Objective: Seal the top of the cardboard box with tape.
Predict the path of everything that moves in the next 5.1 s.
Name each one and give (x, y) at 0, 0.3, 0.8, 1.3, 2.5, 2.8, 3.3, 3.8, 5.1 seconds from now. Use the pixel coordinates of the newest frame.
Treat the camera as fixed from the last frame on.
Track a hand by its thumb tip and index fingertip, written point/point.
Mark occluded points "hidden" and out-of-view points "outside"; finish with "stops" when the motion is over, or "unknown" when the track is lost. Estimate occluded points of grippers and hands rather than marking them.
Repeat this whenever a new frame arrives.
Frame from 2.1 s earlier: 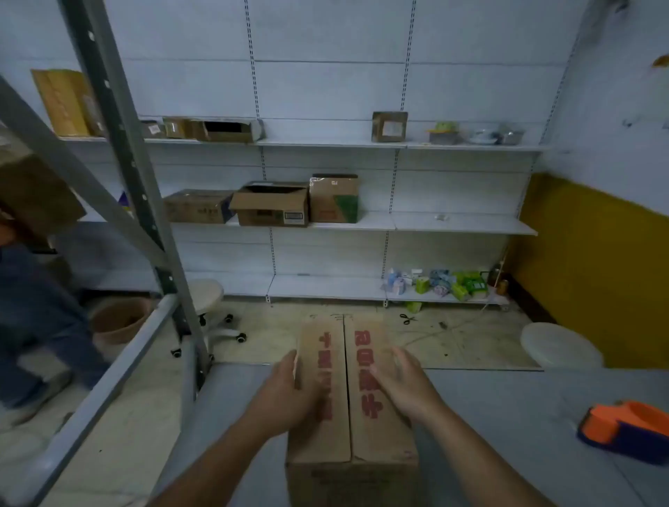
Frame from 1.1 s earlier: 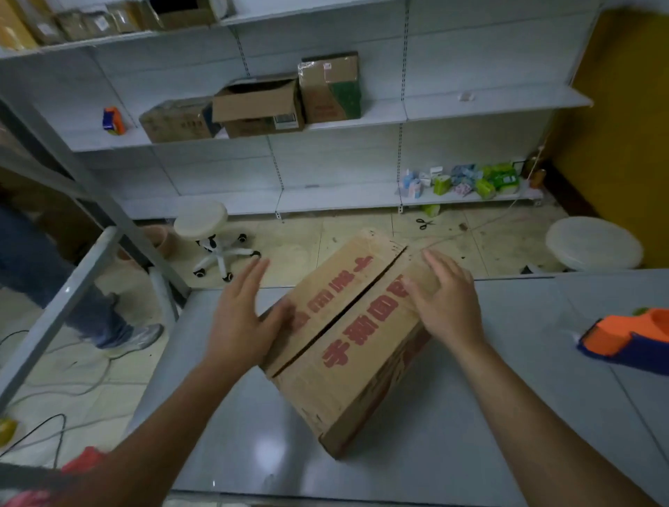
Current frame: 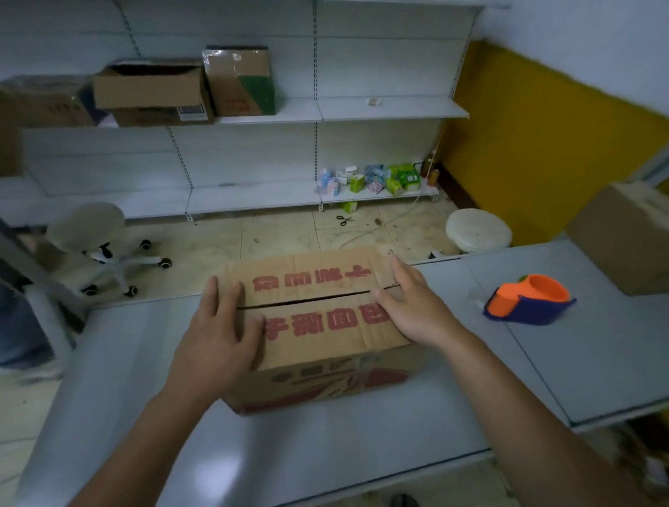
cardboard box with red lettering: (322, 329) (298, 323) (326, 324) (326, 324) (326, 324) (326, 324) (326, 324) (326, 324) (334, 328)
orange and blue tape dispenser: (529, 300) (529, 300) (521, 300) (516, 301) (361, 235) (283, 256) (295, 269) (295, 279) (295, 277)
left hand: (260, 311)/(240, 282) (416, 276)/(399, 261) (482, 297)/(467, 272) (466, 298)/(470, 294) (233, 228)/(227, 230) (138, 273)/(138, 284) (186, 296)/(189, 302) (207, 313)/(211, 317) (253, 360)/(247, 242)
right hand: (374, 280)/(389, 251) (473, 262)/(473, 254) (534, 311)/(538, 287) (533, 311)/(540, 297) (378, 241)/(369, 229) (251, 252)/(286, 256) (254, 258)/(290, 271) (246, 268)/(291, 274) (258, 248)/(277, 238)

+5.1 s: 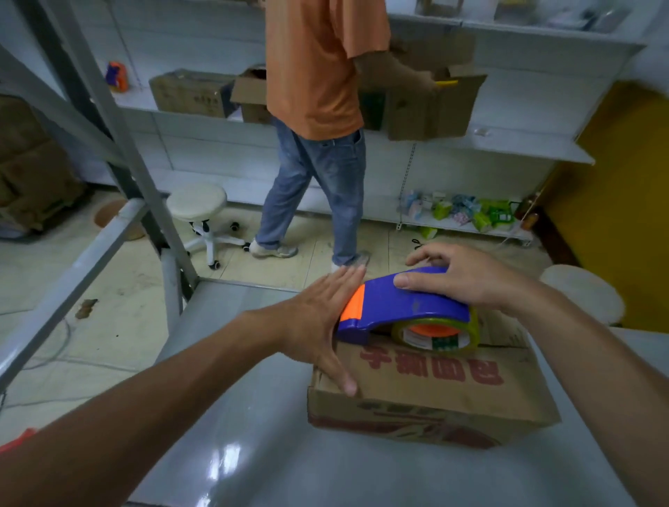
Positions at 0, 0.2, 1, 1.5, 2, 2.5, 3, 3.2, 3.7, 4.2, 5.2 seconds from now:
cardboard box with red lettering: (429, 371) (426, 371) (423, 373) (422, 374) (410, 362) (423, 366) (421, 360) (420, 361) (417, 364) (429, 359) (420, 354)
orange and blue tape dispenser: (408, 310) (408, 310) (405, 316) (402, 321) (569, 318) (582, 330) (586, 341) (579, 339) (621, 348) (651, 369) (629, 384)
left hand: (354, 385)/(368, 264) (351, 391)/(368, 267) (353, 391)/(363, 265) (352, 390)/(357, 266) (367, 393)/(366, 280) (390, 391)/(416, 284) (450, 412)/(471, 292) (449, 410)/(471, 292) (454, 412)/(469, 290) (468, 417)/(469, 291) (573, 340)/(556, 304)
right hand: (396, 279)/(400, 267) (418, 315)/(427, 240) (371, 294)/(403, 294) (383, 303)/(408, 325) (557, 305)/(569, 326) (577, 318)/(588, 337) (577, 326)/(582, 345) (573, 322)/(578, 342) (624, 330)/(624, 356) (663, 353)/(661, 378) outside/(628, 393)

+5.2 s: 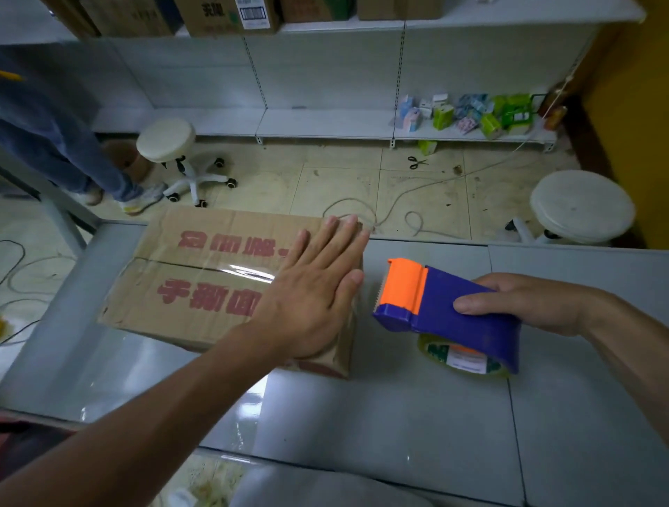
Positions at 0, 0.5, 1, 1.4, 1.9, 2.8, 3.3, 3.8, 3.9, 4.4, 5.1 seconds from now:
cardboard box with red lettering: (235, 287) (245, 298) (245, 294) (252, 289) (251, 299) (234, 301) (199, 299) (165, 308) (154, 311) (172, 307) (196, 300)
orange and blue tape dispenser: (450, 316) (471, 320) (476, 312) (473, 308) (512, 299) (470, 345) (475, 349) stops
left hand: (358, 268)/(367, 224) (355, 267)/(365, 225) (379, 281)/(379, 269) (392, 284)/(382, 284) (363, 283)/(357, 289) (367, 268)/(368, 225) (304, 293)/(317, 237) (256, 296)/(286, 231) (245, 309)/(282, 246) (161, 304)/(205, 252) (169, 253)/(155, 226)
right hand: (460, 312)/(447, 325) (487, 319)/(464, 329) (457, 306)/(480, 320) (445, 302)/(472, 310) (471, 304)/(499, 289) (469, 328)/(486, 319) (289, 323)/(344, 274) (311, 291)/(357, 248) (262, 259)/(294, 204) (241, 276)/(269, 228) (267, 271)/(334, 213)

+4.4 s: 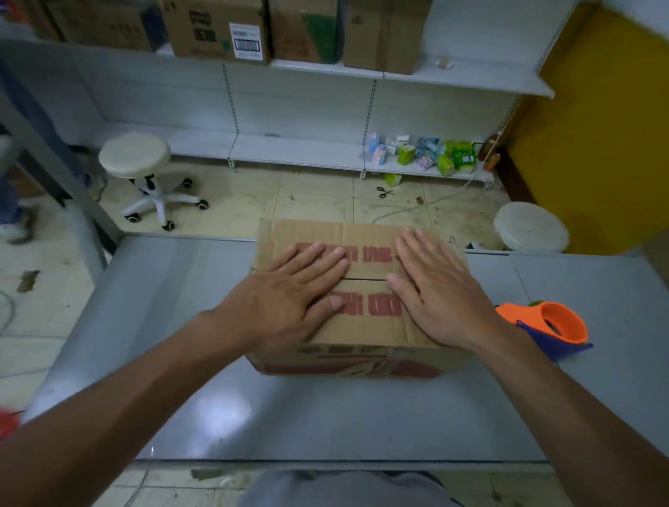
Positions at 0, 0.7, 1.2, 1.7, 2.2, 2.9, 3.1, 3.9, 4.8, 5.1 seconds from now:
cardboard box with red lettering: (359, 296) (356, 294) (352, 296) (369, 302) (390, 286) (403, 293) (393, 293) (397, 297) stops
orange and blue tape dispenser: (544, 328) (544, 328) (544, 328) (544, 328) (544, 328) (540, 330) (538, 329) (573, 324) (612, 355) (617, 357)
left hand: (339, 295)/(349, 251) (304, 254)/(266, 230) (252, 240)/(282, 261) (307, 255)/(288, 217) (346, 241)/(349, 221) (480, 304)/(461, 248) (471, 294)/(432, 247) (557, 286)/(544, 264) (610, 306)/(577, 310) (588, 307)/(583, 311)
right hand: (391, 270)/(398, 230) (405, 267)/(452, 218) (456, 252)/(454, 236) (487, 227)/(478, 221) (480, 287)/(478, 281) (535, 353)/(553, 331) (540, 350)/(556, 335) (578, 352)/(603, 344) (638, 393)/(616, 364) (641, 392)/(619, 366)

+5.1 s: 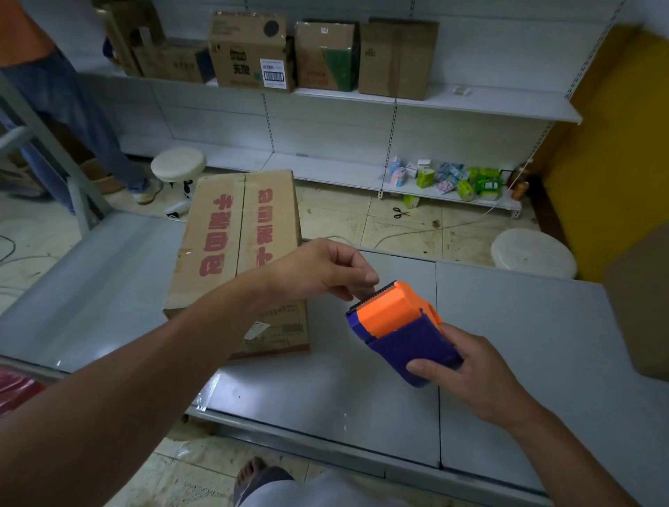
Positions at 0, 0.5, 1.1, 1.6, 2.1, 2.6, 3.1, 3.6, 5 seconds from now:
orange and blue tape dispenser: (402, 332) (411, 320) (395, 295) (319, 276) (315, 279) (312, 281) (314, 279) (324, 281) (400, 287)
left hand: (372, 279)/(374, 284) (367, 258)/(368, 263) (230, 226)/(235, 235) (122, 289)/(128, 292) (142, 303)/(150, 306) (163, 309)/(178, 313) (158, 233)/(173, 208) (264, 260)/(269, 227) (277, 285)/(274, 228)
right hand: (408, 365)/(409, 344) (426, 349)/(415, 328) (408, 311)/(397, 298) (326, 284)/(343, 282) (317, 285)/(340, 287) (312, 289)/(337, 289) (318, 286)/(337, 290) (328, 286)/(345, 289) (405, 297)/(409, 298)

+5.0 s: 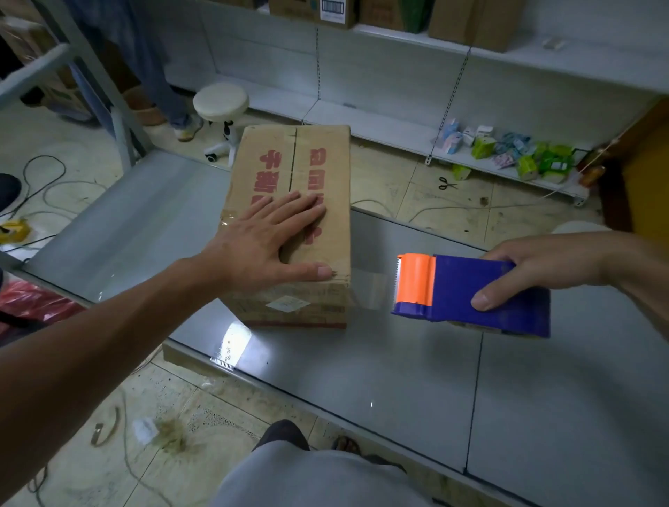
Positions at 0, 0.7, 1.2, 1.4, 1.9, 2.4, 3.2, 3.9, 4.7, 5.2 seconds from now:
cardboard box with red lettering: (290, 225) (280, 224) (287, 225) (287, 223) (281, 220) (283, 217) (284, 216) (274, 225) (261, 220) (268, 230)
orange and blue tape dispenser: (471, 294) (533, 289) (459, 329) (453, 328) (475, 333) stops
left hand: (327, 268)/(325, 197) (315, 268)/(315, 197) (322, 264)/(322, 198) (315, 234)/(321, 198) (259, 247)/(282, 204) (265, 281)/(277, 228) (235, 270)/(206, 216) (216, 280)/(215, 265) (192, 246)/(178, 257) (196, 198)/(198, 206)
right hand: (478, 308)/(474, 304) (493, 295)/(540, 293) (447, 357)/(476, 351) (451, 347)/(478, 350) (278, 271)/(285, 225) (280, 276)/(285, 242) (321, 249)/(353, 217) (305, 288)/(344, 293) (277, 280)/(299, 309) (215, 284)/(239, 314)

